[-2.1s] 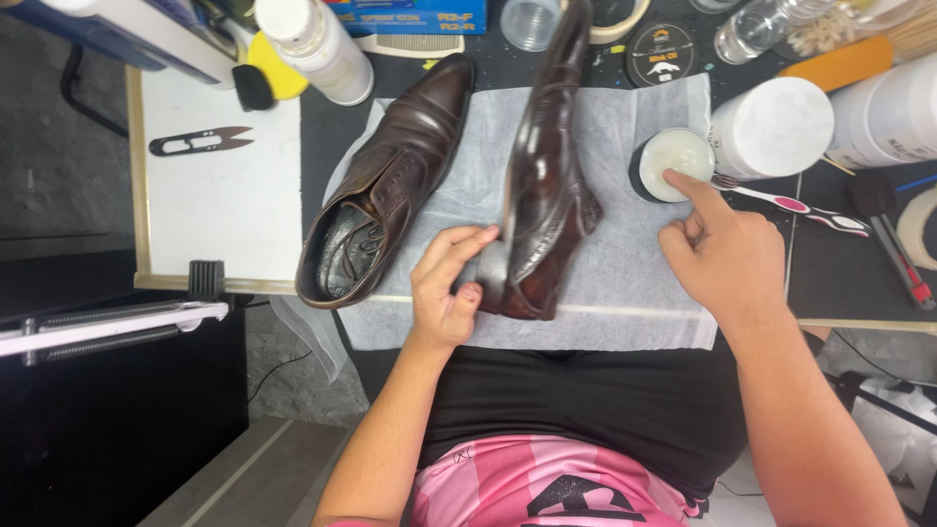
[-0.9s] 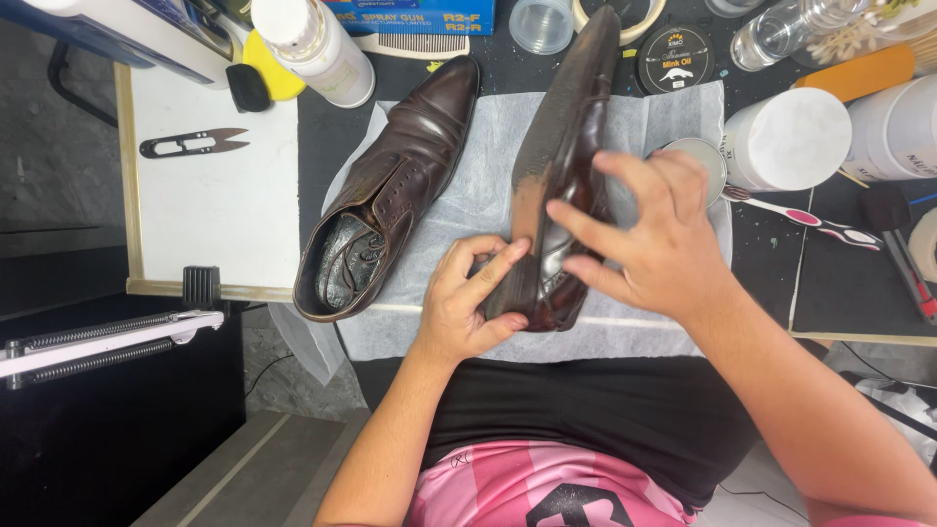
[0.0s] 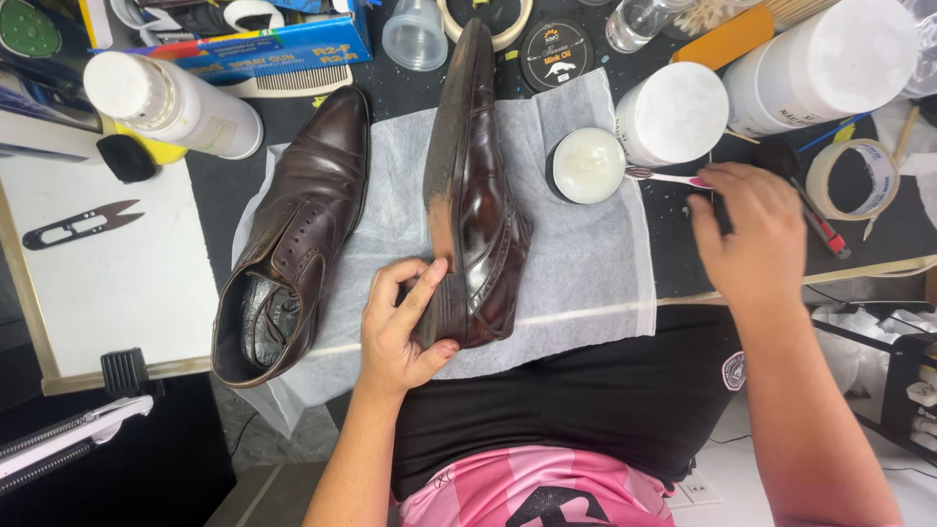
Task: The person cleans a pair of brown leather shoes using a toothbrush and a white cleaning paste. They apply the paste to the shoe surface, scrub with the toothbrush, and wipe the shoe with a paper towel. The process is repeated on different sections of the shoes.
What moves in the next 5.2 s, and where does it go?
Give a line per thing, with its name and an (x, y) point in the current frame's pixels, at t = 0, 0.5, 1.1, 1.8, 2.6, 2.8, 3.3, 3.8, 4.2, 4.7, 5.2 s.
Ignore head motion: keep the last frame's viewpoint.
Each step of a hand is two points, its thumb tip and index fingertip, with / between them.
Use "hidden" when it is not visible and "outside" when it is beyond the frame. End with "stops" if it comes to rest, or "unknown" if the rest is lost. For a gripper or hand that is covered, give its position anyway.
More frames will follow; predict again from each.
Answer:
pink and white toothbrush: (706, 180) (676, 203) (657, 187) (554, 238) (555, 159) (532, 137) (514, 108) (518, 191) (555, 201) (536, 273) (542, 262)
left hand: (464, 347)/(441, 263) (462, 346)/(441, 261) (462, 356)/(441, 263) (469, 355)/(447, 263) (469, 346)/(449, 262) (467, 344)/(448, 262) (467, 343)/(448, 261) (464, 344)/(446, 261) (466, 345)/(447, 260) (465, 344)/(445, 260) (447, 336)/(434, 261)
right hand: (700, 201)/(708, 185) (669, 207)/(679, 197) (659, 192)/(657, 187) (566, 240)/(552, 234) (568, 172)/(549, 175) (577, 141)/(534, 145) (562, 115)/(514, 130) (549, 198)/(511, 211) (581, 207)/(541, 207) (560, 275)/(537, 263) (552, 275)/(541, 263)

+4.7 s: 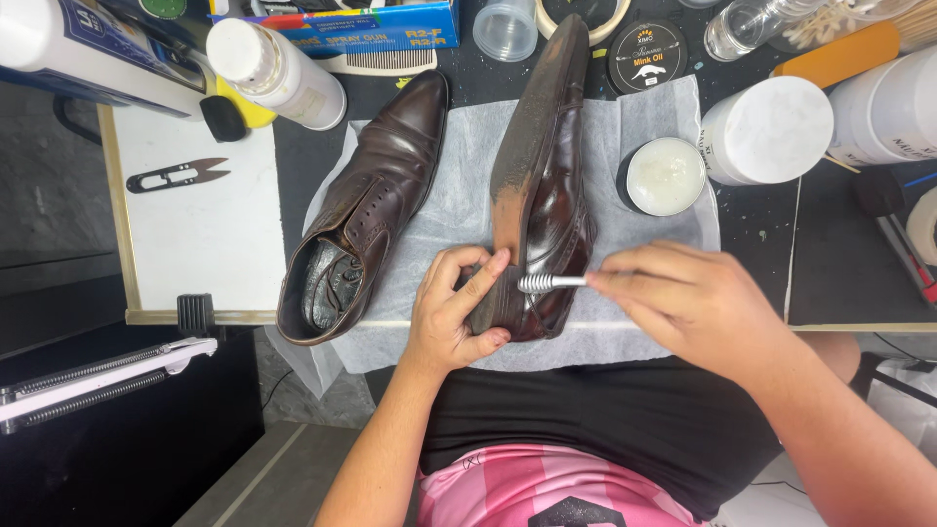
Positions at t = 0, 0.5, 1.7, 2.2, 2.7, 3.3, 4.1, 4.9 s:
brown leather shoe: (543, 192) (540, 196) (535, 196) (532, 191) (522, 195) (523, 198) (540, 199) (547, 206)
pink and white toothbrush: (603, 281) (611, 271) (594, 275) (621, 249) (623, 275) (616, 290) (615, 233) (772, 243)
left hand: (516, 340)/(507, 254) (501, 330)/(497, 254) (461, 300)/(471, 249) (450, 294)/(463, 247) (447, 295)/(460, 246) (444, 298)/(459, 252) (454, 296)/(468, 249) (472, 302)/(483, 253)
right hand: (625, 287)/(604, 271) (617, 285)/(607, 272) (590, 281)/(591, 265) (610, 266)/(613, 251) (620, 282)/(625, 269) (610, 289)/(611, 273) (609, 246)/(611, 228) (702, 244)/(717, 224)

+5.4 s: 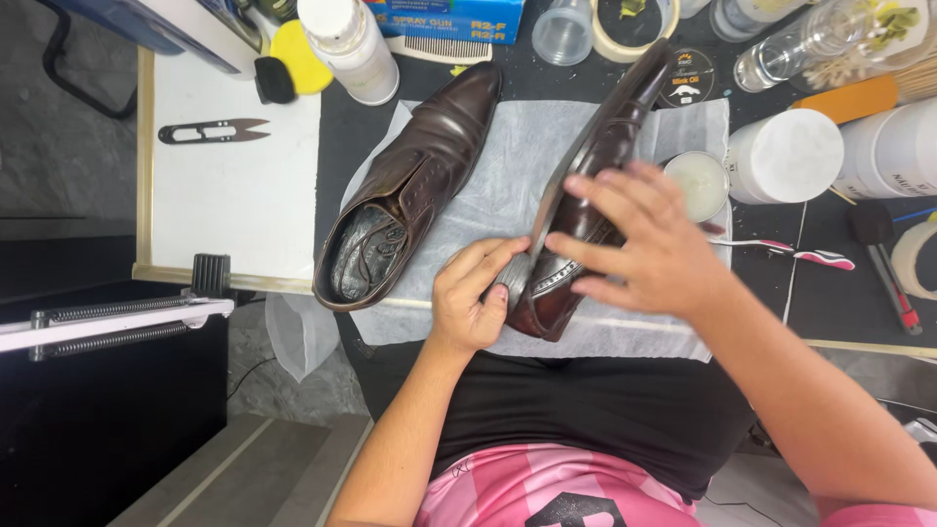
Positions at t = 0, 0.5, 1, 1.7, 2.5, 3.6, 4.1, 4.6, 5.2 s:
brown leather shoe: (589, 202) (595, 204) (594, 191) (598, 186) (572, 184) (574, 189) (587, 191) (588, 188) (588, 184)
pink and white toothbrush: (780, 247) (780, 247) (780, 247) (780, 247) (780, 247) (780, 247) (790, 238) (757, 257) (789, 184)
left hand: (509, 284)/(520, 240) (525, 299)/(537, 242) (525, 293)/(536, 237) (520, 284)/(531, 234) (493, 270)/(510, 231) (503, 280)/(515, 240) (512, 281)/(523, 239) (586, 214)/(523, 132) (606, 245)/(539, 151)
right hand: (582, 267)/(561, 226) (602, 241)/(602, 195) (565, 334)/(552, 272) (569, 315)/(564, 252) (581, 285)/(591, 200) (571, 207)/(584, 139) (774, 235)/(777, 216) (787, 268)/(791, 261) (798, 200)/(817, 171)

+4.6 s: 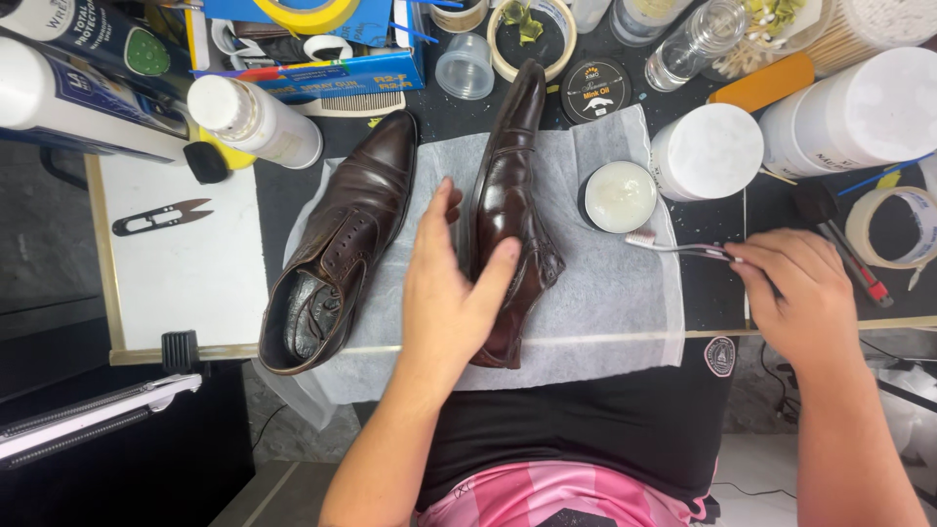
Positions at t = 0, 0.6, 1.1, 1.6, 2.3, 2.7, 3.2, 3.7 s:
brown leather shoe: (511, 222) (509, 219) (513, 202) (502, 197) (509, 200) (508, 204) (511, 228) (523, 235)
pink and white toothbrush: (713, 252) (706, 189) (580, 203) (596, 175) (578, 203) (601, 166) (603, 229) (606, 212)
left hand: (512, 249)/(439, 179) (539, 275)/(454, 197) (548, 277)/(529, 219) (543, 281)/(446, 218) (523, 284)/(442, 220) (513, 288)/(438, 216) (471, 313)/(408, 211) (459, 335)/(428, 267)
right hand: (741, 261)/(741, 254) (712, 206)/(721, 177) (600, 201)/(595, 187) (599, 188)/(608, 186) (588, 200)/(601, 204) (603, 184)/(610, 177) (610, 245)/(611, 232) (620, 235)/(619, 225)

